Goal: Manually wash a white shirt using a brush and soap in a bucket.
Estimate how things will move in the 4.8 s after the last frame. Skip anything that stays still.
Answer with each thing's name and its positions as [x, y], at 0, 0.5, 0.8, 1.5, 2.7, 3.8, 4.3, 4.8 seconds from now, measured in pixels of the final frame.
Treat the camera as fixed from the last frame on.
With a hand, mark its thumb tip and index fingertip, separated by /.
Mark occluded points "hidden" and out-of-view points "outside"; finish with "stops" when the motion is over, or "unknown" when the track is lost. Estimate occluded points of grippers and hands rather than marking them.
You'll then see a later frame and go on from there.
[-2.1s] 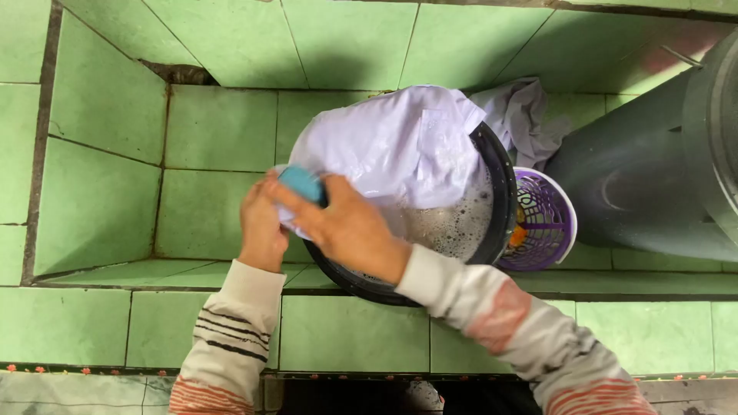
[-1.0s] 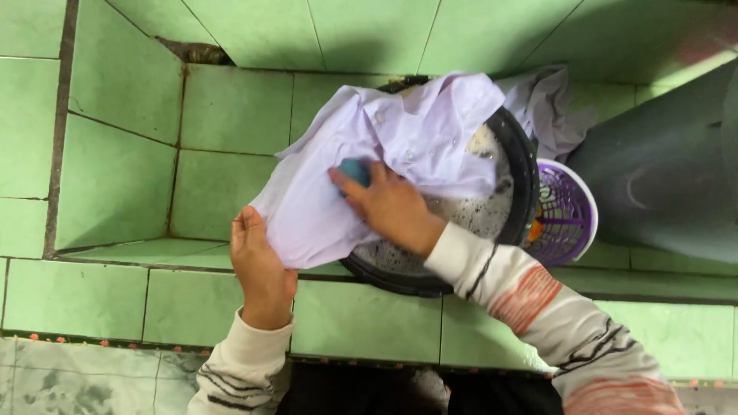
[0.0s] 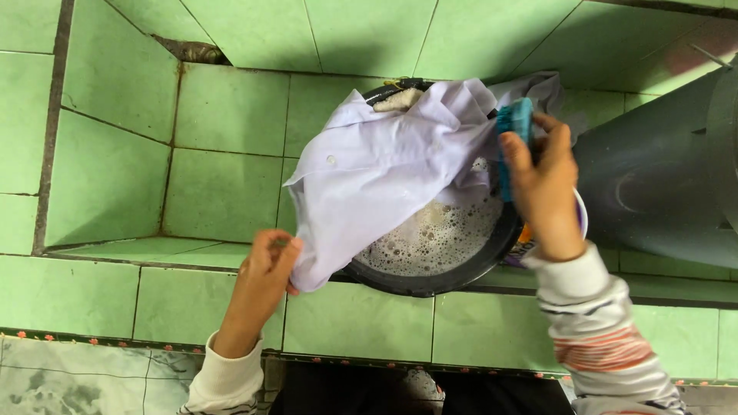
white button-up shirt: [375, 171] [359, 175] [356, 176] [356, 179] [339, 169] [328, 187] [336, 191] [344, 190]
blue scrub brush: [513, 141] [396, 152] [388, 162] [457, 209] [301, 214] [369, 156] [389, 135] [410, 177]
left hand: [298, 244]/[290, 241] [307, 225]/[302, 226] [296, 232]/[291, 234] [238, 186]/[231, 191] [281, 207]/[291, 222] [279, 211]/[285, 227] [281, 216]/[283, 229] [298, 196]/[301, 210]
right hand: [506, 138]/[522, 121] [385, 166]/[379, 142] [383, 182]/[374, 148] [452, 232]/[463, 163] [343, 127]/[342, 80] [377, 190]/[346, 154] [383, 159]/[374, 127] [421, 200]/[418, 158]

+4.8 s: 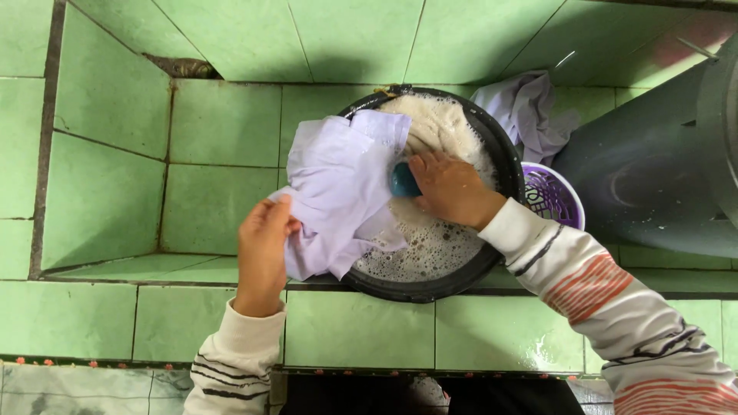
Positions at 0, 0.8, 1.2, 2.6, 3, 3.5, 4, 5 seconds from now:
white button-up shirt: [340, 194] [340, 161] [336, 180] [331, 187] [320, 201] [329, 187] [343, 175] [350, 175]
blue scrub brush: [406, 179] [328, 195] [299, 225] [322, 247] [365, 193] [403, 164] [423, 180] [423, 180]
left hand: [295, 201]/[298, 215] [288, 218]/[296, 205] [265, 223]/[280, 206] [258, 236]/[281, 214] [245, 240]/[263, 219] [242, 228]/[277, 221] [346, 214]/[355, 209] [354, 230]/[355, 227]
right hand: [418, 201]/[413, 159] [343, 223]/[348, 168] [312, 263]/[277, 232] [331, 282]/[302, 258] [370, 220]/[346, 182] [400, 190]/[401, 136] [378, 205]/[369, 200] [381, 205]/[377, 186]

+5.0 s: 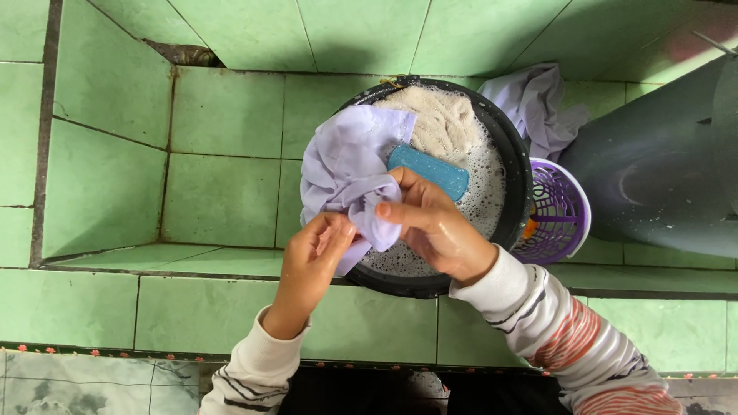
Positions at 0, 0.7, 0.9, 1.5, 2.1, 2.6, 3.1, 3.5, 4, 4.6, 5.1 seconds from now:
white button-up shirt: [351, 175] [347, 177] [347, 180] [346, 190] [347, 202] [351, 202] [340, 191] [338, 182] stops
left hand: [354, 231]/[354, 227] [337, 218]/[341, 218] [334, 224]/[339, 225] [346, 243]/[362, 241] [363, 251]/[360, 242] [364, 249]/[360, 233] [332, 227]/[350, 219] [371, 238]/[363, 223] [351, 224]/[356, 218] [341, 225]/[344, 212] [343, 228]/[338, 212]
right hand: [382, 206]/[378, 187] [376, 220]/[375, 184] [382, 211]/[382, 204] [388, 241]/[379, 204] [380, 257]/[365, 229] [388, 234]/[382, 205] [379, 225]/[390, 202] [396, 212]/[390, 212] [377, 231]/[390, 207] [377, 231]/[378, 226] [370, 239]/[380, 222]

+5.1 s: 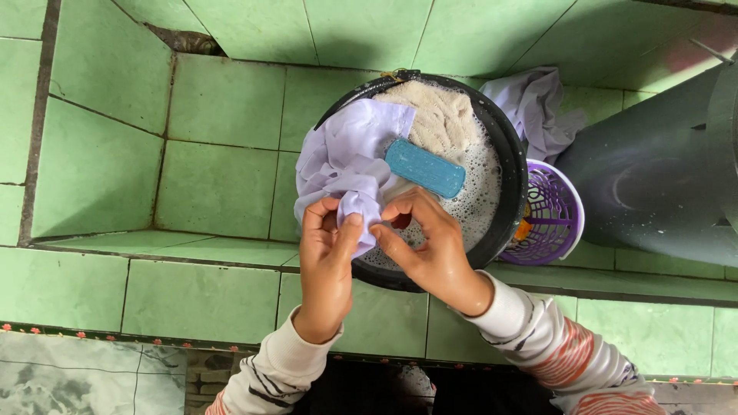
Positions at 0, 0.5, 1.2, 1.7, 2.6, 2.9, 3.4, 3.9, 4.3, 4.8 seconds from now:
white button-up shirt: [348, 171] [356, 184] stops
blue scrub brush: [424, 168] [424, 168] [424, 168] [424, 168] [424, 168] [424, 168] [424, 168] [424, 168] [424, 168] [428, 152]
left hand: [350, 219]/[345, 203] [337, 235]/[334, 221] [379, 241]/[384, 232] [347, 218]/[369, 208] [343, 213]/[353, 205] [373, 234]/[344, 208] [350, 229]/[362, 231] [362, 238]/[370, 233] [363, 238]/[375, 236] [359, 211]/[367, 205]
right hand: [378, 231]/[388, 214] [390, 216]/[391, 203] [404, 223]/[403, 220] [403, 208]/[405, 209] [379, 238]/[380, 216] [394, 226]/[400, 219] [385, 245]/[391, 233] [382, 252]/[391, 237] [389, 229]/[389, 216] [438, 179]/[444, 141]

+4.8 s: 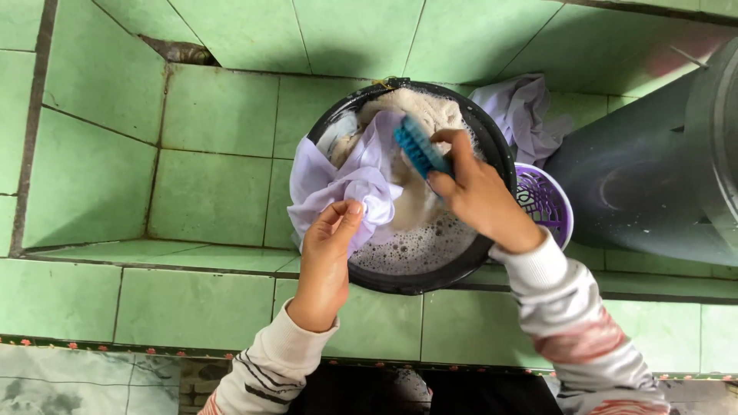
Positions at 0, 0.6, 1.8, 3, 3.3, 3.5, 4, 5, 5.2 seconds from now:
white button-up shirt: [348, 187] [348, 187] [338, 191] [340, 211] [343, 210] [335, 202] [336, 186] [351, 195] [345, 197]
blue scrub brush: [422, 150] [407, 167] [395, 211] [392, 213] [391, 178] [384, 185] [344, 222] [446, 170] [446, 170]
left hand: [354, 208]/[363, 203] [347, 216]/[354, 212] [356, 240]/[334, 230] [335, 222]/[358, 216] [334, 236]/[345, 228] [332, 217]/[347, 216] [317, 218]/[339, 215] [329, 240]/[352, 189] [346, 233]/[339, 221]
right hand: [433, 176]/[437, 139] [403, 206]/[401, 163] [414, 240]/[380, 193] [415, 229]/[382, 209] [402, 193]/[382, 177] [387, 219]/[400, 168] [369, 239]/[357, 190] [368, 225]/[353, 195] [365, 241]/[375, 229]

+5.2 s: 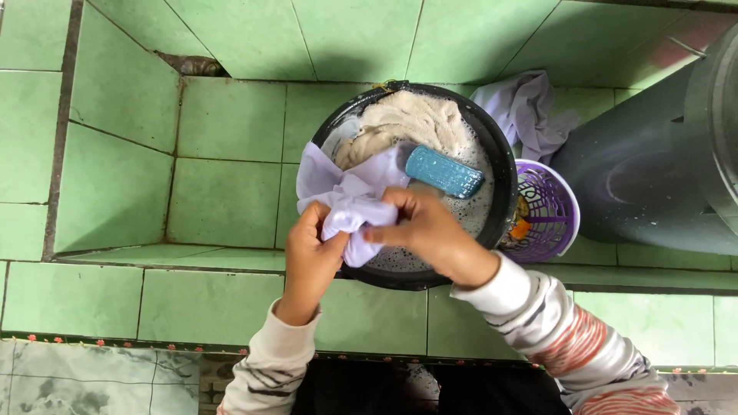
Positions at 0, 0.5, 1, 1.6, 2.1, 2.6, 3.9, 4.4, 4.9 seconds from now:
white button-up shirt: [349, 198] [348, 202] [347, 194] [325, 179] [342, 200] [343, 194] [336, 178] [343, 182] [350, 207]
blue scrub brush: [444, 172] [444, 172] [444, 172] [367, 187] [396, 184] [398, 190] [345, 229] [364, 254] [424, 240]
left hand: [351, 234]/[344, 222] [299, 242]/[287, 206] [298, 226]/[292, 212] [363, 205]/[360, 199] [352, 219]/[355, 215] [348, 230]/[358, 221] [342, 197]/[358, 198] [346, 202]/[360, 211] [335, 189]/[347, 206]
right hand: [368, 240]/[377, 228] [382, 217]/[386, 215] [396, 221]/[390, 214] [368, 216]/[372, 155] [385, 210]/[384, 166] [390, 221]/[388, 171] [336, 249]/[348, 236] [361, 295]/[347, 258] [448, 243]/[380, 197]

